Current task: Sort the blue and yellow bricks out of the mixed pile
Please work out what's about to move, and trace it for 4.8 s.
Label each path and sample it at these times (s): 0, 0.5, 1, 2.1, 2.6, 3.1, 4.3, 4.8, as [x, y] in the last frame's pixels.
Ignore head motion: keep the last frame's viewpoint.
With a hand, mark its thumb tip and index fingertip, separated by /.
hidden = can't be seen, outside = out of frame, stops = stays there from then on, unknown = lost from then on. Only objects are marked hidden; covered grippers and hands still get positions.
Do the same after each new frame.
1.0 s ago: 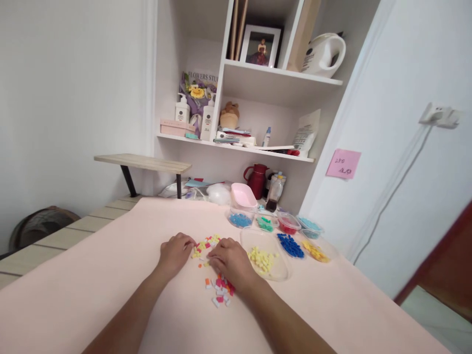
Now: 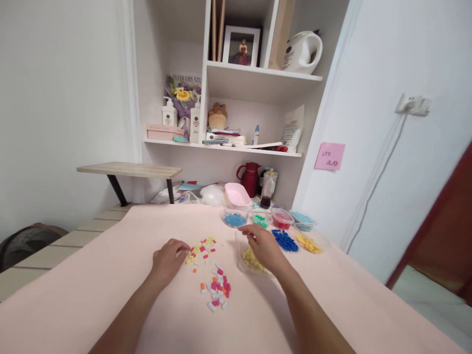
small pale yellow brick: hidden hidden hidden [210, 257] [236, 240] hidden hidden hidden
left hand: [183, 252]/[189, 253] [184, 252]/[190, 253] [183, 252]/[189, 255] [183, 252]/[189, 256] [182, 250]/[188, 253] [184, 249]/[190, 252] [193, 261]/[192, 262] [183, 249]/[188, 256]
right hand: [252, 239]/[238, 231] [225, 265]/[211, 247] [226, 258]/[208, 247] [215, 257]/[207, 260] [239, 243]/[234, 244] [256, 231]/[247, 231] [211, 260]/[201, 262] [212, 264]/[200, 269]

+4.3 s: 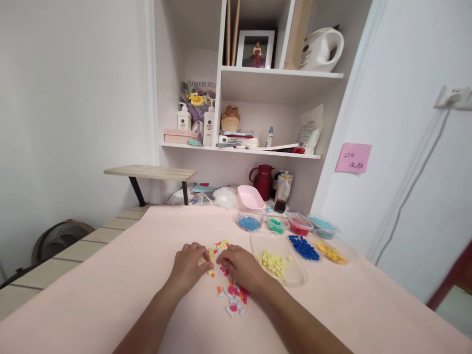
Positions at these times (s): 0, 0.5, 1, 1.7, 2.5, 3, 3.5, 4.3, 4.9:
small pale yellow brick: hidden hidden [205, 270] [213, 263] [235, 245] hidden hidden hidden hidden
small pale yellow brick: hidden hidden hidden hidden hidden hidden hidden [221, 261] [237, 246]
left hand: [209, 263]/[207, 263] [199, 250]/[204, 257] [198, 251]/[204, 258] unknown
right hand: [226, 263]/[217, 264] [228, 267]/[216, 271] [222, 270]/[206, 273] [224, 267]/[213, 263] [240, 245]/[236, 247] [260, 240]/[251, 239] [226, 267]/[211, 261] [228, 266]/[221, 264] [243, 248]/[239, 248]

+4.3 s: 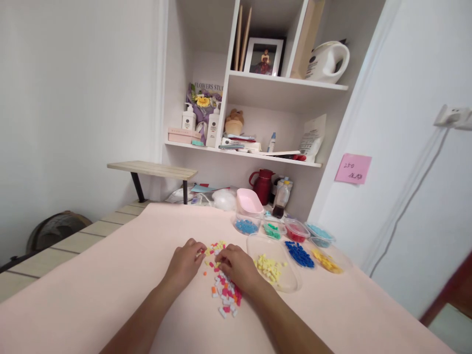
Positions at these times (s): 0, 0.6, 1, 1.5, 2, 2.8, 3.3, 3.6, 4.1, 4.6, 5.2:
small pale yellow brick: [217, 262] [234, 248] hidden hidden hidden hidden hidden hidden hidden hidden hidden
small pale yellow brick: hidden hidden hidden [214, 267] [244, 244] hidden hidden hidden hidden hidden hidden
small pale yellow brick: hidden hidden hidden hidden hidden hidden hidden [203, 264] [219, 263] [263, 242] hidden
left hand: [201, 254]/[207, 255] [201, 252]/[205, 258] [201, 255]/[206, 260] [201, 258]/[206, 261] [201, 259]/[206, 261] [194, 252]/[201, 256] [194, 251]/[201, 256] [194, 251]/[201, 256] [195, 251]/[200, 256] [191, 248]/[197, 252] [202, 259]/[210, 259]
right hand: [224, 267]/[217, 265] [239, 250]/[236, 250] [256, 247]/[246, 245] [218, 267]/[215, 269] [247, 244]/[246, 248] [226, 268]/[213, 273] [222, 266]/[206, 265] [222, 273]/[200, 265] [227, 264]/[220, 266] [266, 242]/[264, 245] [246, 248]/[238, 247]

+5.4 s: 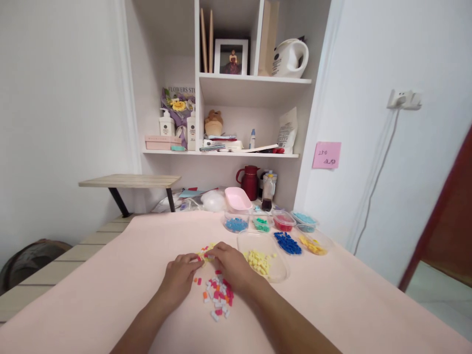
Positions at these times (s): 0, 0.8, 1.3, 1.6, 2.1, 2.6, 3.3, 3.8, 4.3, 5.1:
small pale yellow brick: hidden [214, 261] [212, 263] [213, 262] [210, 264] [241, 235] hidden hidden hidden hidden
small pale yellow brick: hidden hidden hidden hidden hidden hidden hidden hidden [204, 269] [214, 255]
left hand: [191, 270]/[206, 264] [187, 262]/[199, 261] [187, 262]/[198, 264] [187, 262]/[197, 264] [185, 261]/[196, 263] [182, 257]/[191, 257] [182, 258]/[191, 258] [186, 264]/[195, 264] [183, 266]/[194, 267] [178, 261]/[189, 261]
right hand: [216, 261]/[205, 256] [217, 263]/[214, 263] [216, 260]/[214, 264] [220, 263]/[213, 265] [212, 266]/[210, 265] [244, 235]/[242, 238] [245, 241]/[237, 240] [217, 264]/[210, 270] [208, 272]/[203, 269] [220, 261]/[214, 258]

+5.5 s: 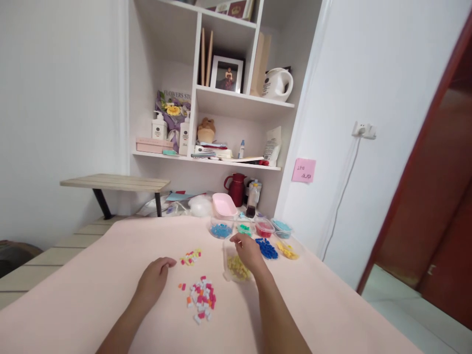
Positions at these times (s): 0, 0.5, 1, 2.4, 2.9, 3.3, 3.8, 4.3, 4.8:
small pale yellow brick: hidden hidden hidden [184, 276] [211, 249] hidden hidden hidden hidden
small pale yellow brick: hidden hidden hidden hidden [181, 278] [181, 278] [181, 278] [201, 252] hidden
left hand: [165, 265]/[175, 266] [168, 272]/[182, 259] [168, 274]/[185, 271] [165, 272]/[178, 273] stops
right hand: [240, 246]/[232, 243] [208, 265]/[193, 256] [201, 268]/[192, 266] [189, 275]/[183, 276] [216, 252]/[212, 253] [248, 254]/[240, 257] [195, 267]/[184, 270] [206, 254]/[200, 255] [250, 256]/[242, 260]

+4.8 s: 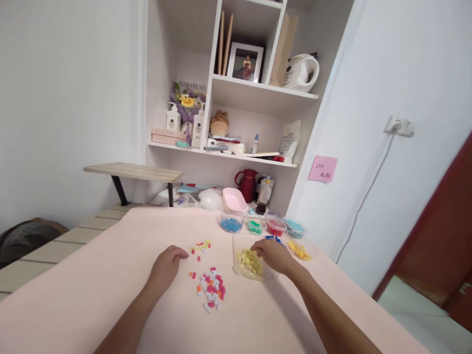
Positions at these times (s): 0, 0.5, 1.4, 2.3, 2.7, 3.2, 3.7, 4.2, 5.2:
small pale yellow brick: hidden hidden [211, 253] [231, 235] hidden hidden hidden hidden hidden
small pale yellow brick: hidden hidden hidden [194, 262] [194, 262] [194, 261] [211, 242] [234, 227] hidden
left hand: [176, 256]/[186, 259] [177, 265]/[193, 251] [179, 259]/[190, 260] [179, 258]/[189, 260] [179, 258]/[189, 260] [179, 257]/[189, 258] [178, 256]/[188, 258] [178, 255]/[188, 256] [179, 260]/[192, 256]
right hand: [260, 252]/[251, 254] [214, 248]/[204, 243] [216, 255]/[208, 258] [236, 239]/[229, 237] [229, 234]/[222, 233] [200, 263]/[192, 258] [218, 243]/[212, 243] [239, 232]/[230, 228] [213, 249]/[207, 248]

